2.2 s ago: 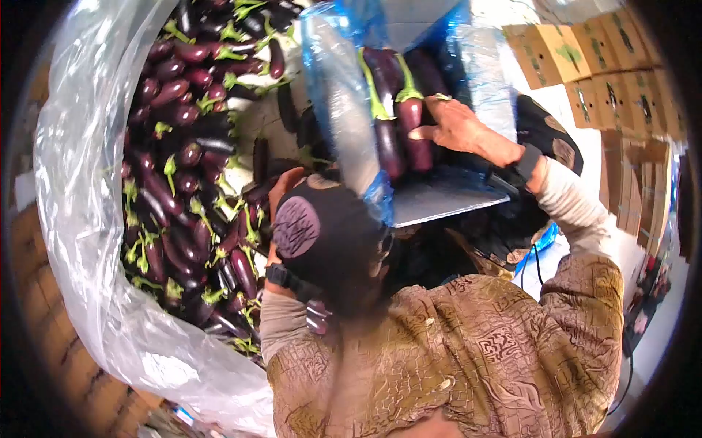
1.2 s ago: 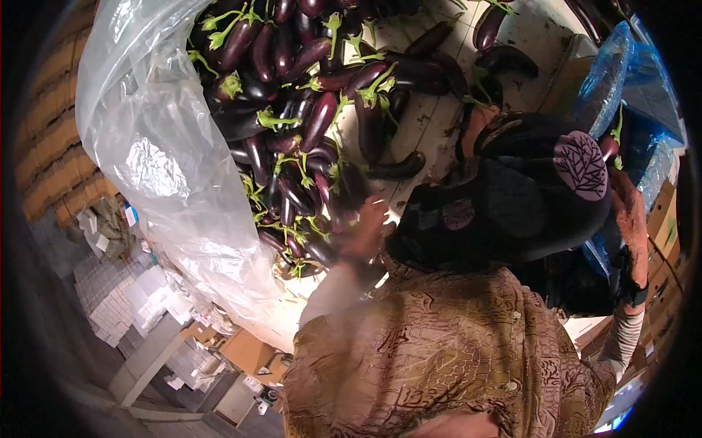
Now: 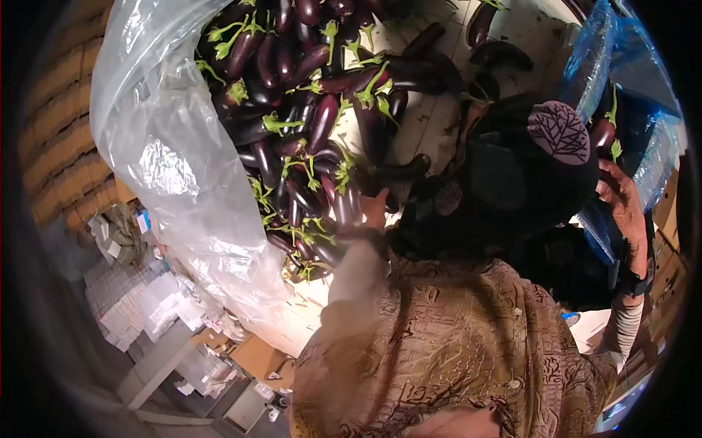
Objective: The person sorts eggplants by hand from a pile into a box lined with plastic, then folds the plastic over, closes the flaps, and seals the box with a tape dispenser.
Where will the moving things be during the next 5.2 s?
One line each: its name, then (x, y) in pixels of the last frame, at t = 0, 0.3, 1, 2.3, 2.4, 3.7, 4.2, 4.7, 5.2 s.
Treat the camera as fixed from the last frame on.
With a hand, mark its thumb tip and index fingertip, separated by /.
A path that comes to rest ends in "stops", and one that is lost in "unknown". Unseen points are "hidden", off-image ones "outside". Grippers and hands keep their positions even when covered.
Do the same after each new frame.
fat eggplant with scarred tip: hidden hidden hidden hidden hidden (366, 39) (552, 18) (662, 154) (336, 128)
slender dark purple eggplant: (367, 184) (368, 194) (335, 154) (356, 155) stops
left hand: (381, 183)/(362, 177) (379, 218)/(377, 201) (344, 169)/(330, 157) (308, 127)/(299, 113) (308, 122)/(297, 107) (328, 68)/(355, 36) (504, 64)/outside unknown
right hand: (597, 181)/(595, 163) (598, 181)/(595, 163) (597, 183)/(593, 166) (591, 192)/(582, 178) (593, 193)/(583, 180) (602, 194)/(601, 179) (622, 190)/(624, 171) (648, 225)/(668, 180) (615, 205)/(616, 182)

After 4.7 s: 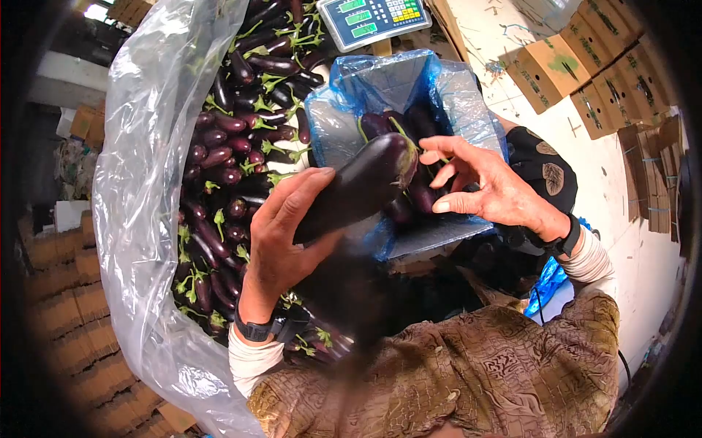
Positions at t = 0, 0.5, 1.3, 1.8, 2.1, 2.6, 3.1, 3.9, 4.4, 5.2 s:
long glossy black-purple eggplant: hidden hidden hidden hidden hidden hidden hidden hidden (239, 298) (388, 211)
fat eggplant with scarred tip: (356, 186) (272, 317) hidden hidden hidden hidden hidden hidden hidden hidden
left hand: (329, 225)/(324, 171) (279, 338)/(263, 319) (333, 396)/(332, 389) (245, 316)/(238, 315) (238, 296)/(224, 286) (242, 290)/(228, 277) (230, 275)/(222, 273) (244, 286)/(226, 282) (248, 326)/(252, 307) (382, 251)/(359, 190)
right hand: (438, 208)/(424, 152) (431, 217)/(423, 199) (398, 225)/(401, 205) (418, 213)/(421, 196) (420, 216)/(422, 203) (426, 215)/(426, 201) (434, 220)/(434, 208) (442, 223)/(436, 209) (425, 216)/(420, 201) (474, 168)/(472, 154)

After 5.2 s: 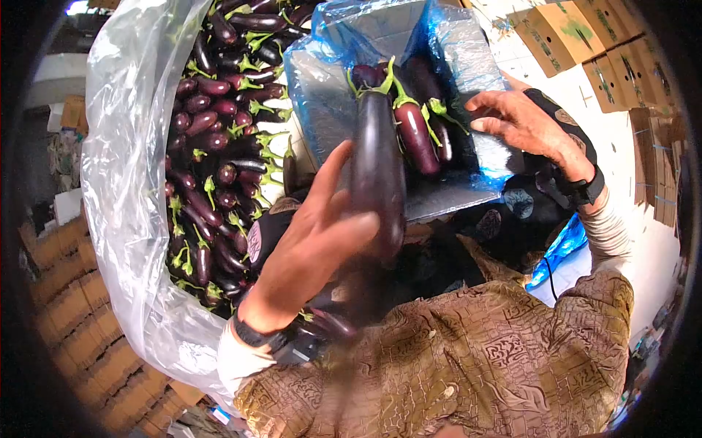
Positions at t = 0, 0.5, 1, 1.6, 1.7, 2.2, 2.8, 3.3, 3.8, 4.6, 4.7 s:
long glossy black-purple eggplant: (376, 170) (446, 119) (436, 113) stops
left hand: (367, 219)/(343, 147) (467, 166)/(434, 106) (464, 168)/(446, 113) (427, 193)/(437, 138) (425, 199)/(440, 140) (427, 202)/(447, 132) (427, 197)/(445, 126) (423, 197)/(443, 138) (420, 190)/(436, 137) (372, 101)/(371, 63) (371, 103)/(370, 65)
right hand: (477, 124)/(473, 109) (462, 129)/(461, 116) (468, 130)/(465, 109) (474, 57)/(473, 56) (473, 57)/(472, 57) (451, 69)/(452, 63) (444, 86)/(442, 77) (452, 94)/(449, 79) (449, 133)/(441, 124) (375, 118)/(376, 110) (366, 124)/(367, 116)

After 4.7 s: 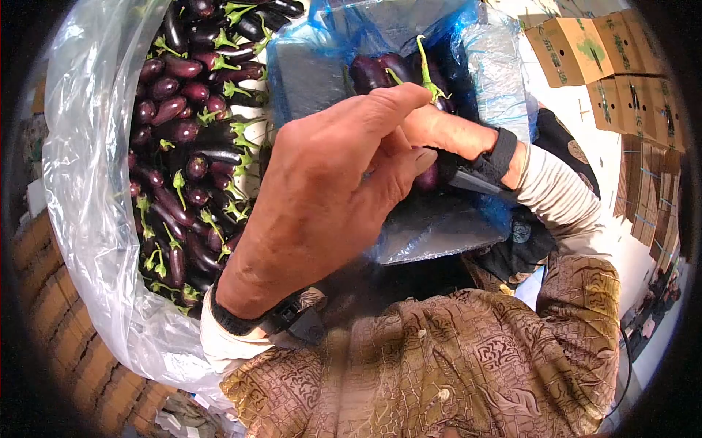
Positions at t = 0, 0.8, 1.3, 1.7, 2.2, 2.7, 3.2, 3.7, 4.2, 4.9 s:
reddish-purple eggplant: (427, 175) (427, 175) (427, 175) (427, 175) (427, 175) (432, 153) (428, 160) (395, 169) (391, 166) (388, 171)
dark eggplant with long stem: (367, 77) hidden hidden (389, 165) (538, 148) (467, 155) (466, 154) (460, 155) (419, 158) (415, 158)
left hand: (418, 158)/(425, 98) (418, 158)/(428, 102) (414, 156)/(424, 107) (405, 89)/(401, 60) (398, 25)/outside (414, 102)/(407, 72) (417, 86)/(412, 80) (399, 110)/(397, 99) (397, 110)/(391, 93) (409, 102)/(390, 83)
right hand: (371, 136)/(371, 123) (388, 118)/(395, 103) (413, 115)/(412, 98) (382, 154)/(375, 126) (508, 100)/(493, 77) (442, 120)/(446, 103) (442, 112)/(455, 101) (431, 113)/(433, 92) (408, 107)/(415, 102) (425, 115)/(415, 75)

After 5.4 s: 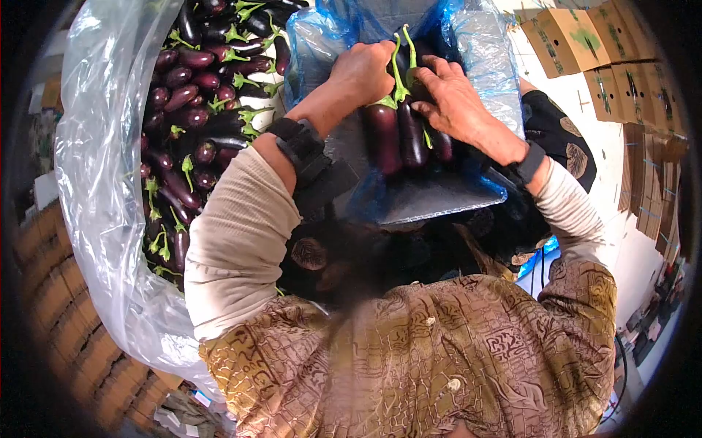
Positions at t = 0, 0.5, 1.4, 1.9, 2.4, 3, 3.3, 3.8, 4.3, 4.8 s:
reddish-purple eggplant: (383, 136) (390, 126) (375, 136) (376, 135) (382, 140) (382, 138) (384, 137) (392, 86) (413, 98) (398, 84)
left hand: (387, 79)/(389, 48) (377, 33)/outside (361, 61)/(370, 38) (357, 78)/(369, 77) (379, 94)/(382, 91) (380, 80)/(375, 78) (400, 84)/(390, 89) outside outside outside
right hand: (422, 101)/(415, 67) (428, 145)/(396, 121) (394, 149)/(407, 133) (406, 97)/(400, 78) (417, 107)/(403, 82) (413, 89)/(409, 62) (405, 82)/(408, 65) (457, 90)/(416, 88) (442, 147)/(437, 76) (428, 137)/(427, 67)

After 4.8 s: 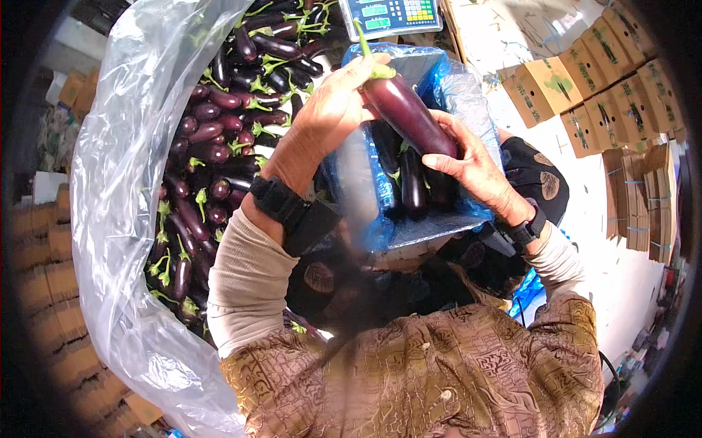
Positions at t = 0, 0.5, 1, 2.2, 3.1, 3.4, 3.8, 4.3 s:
reddish-purple eggplant: (409, 117) (419, 124) (448, 105) (434, 126) (405, 171) (400, 172) (415, 170) (388, 176)
left hand: (363, 59)/(389, 62) (380, 79)/(388, 65) (362, 82)/(392, 51) (384, 143)/(407, 93) (384, 123)/(383, 110) (386, 131)/(385, 116) (396, 133)/(405, 118) (384, 152)/(390, 140)
right hand: (426, 163)/(423, 117) (460, 147)/(435, 127) (497, 115)/(475, 94) (476, 157)/(456, 98) (402, 191)/(415, 179) (395, 196)/(398, 187) (407, 196)/(412, 178) (398, 190)/(409, 181)

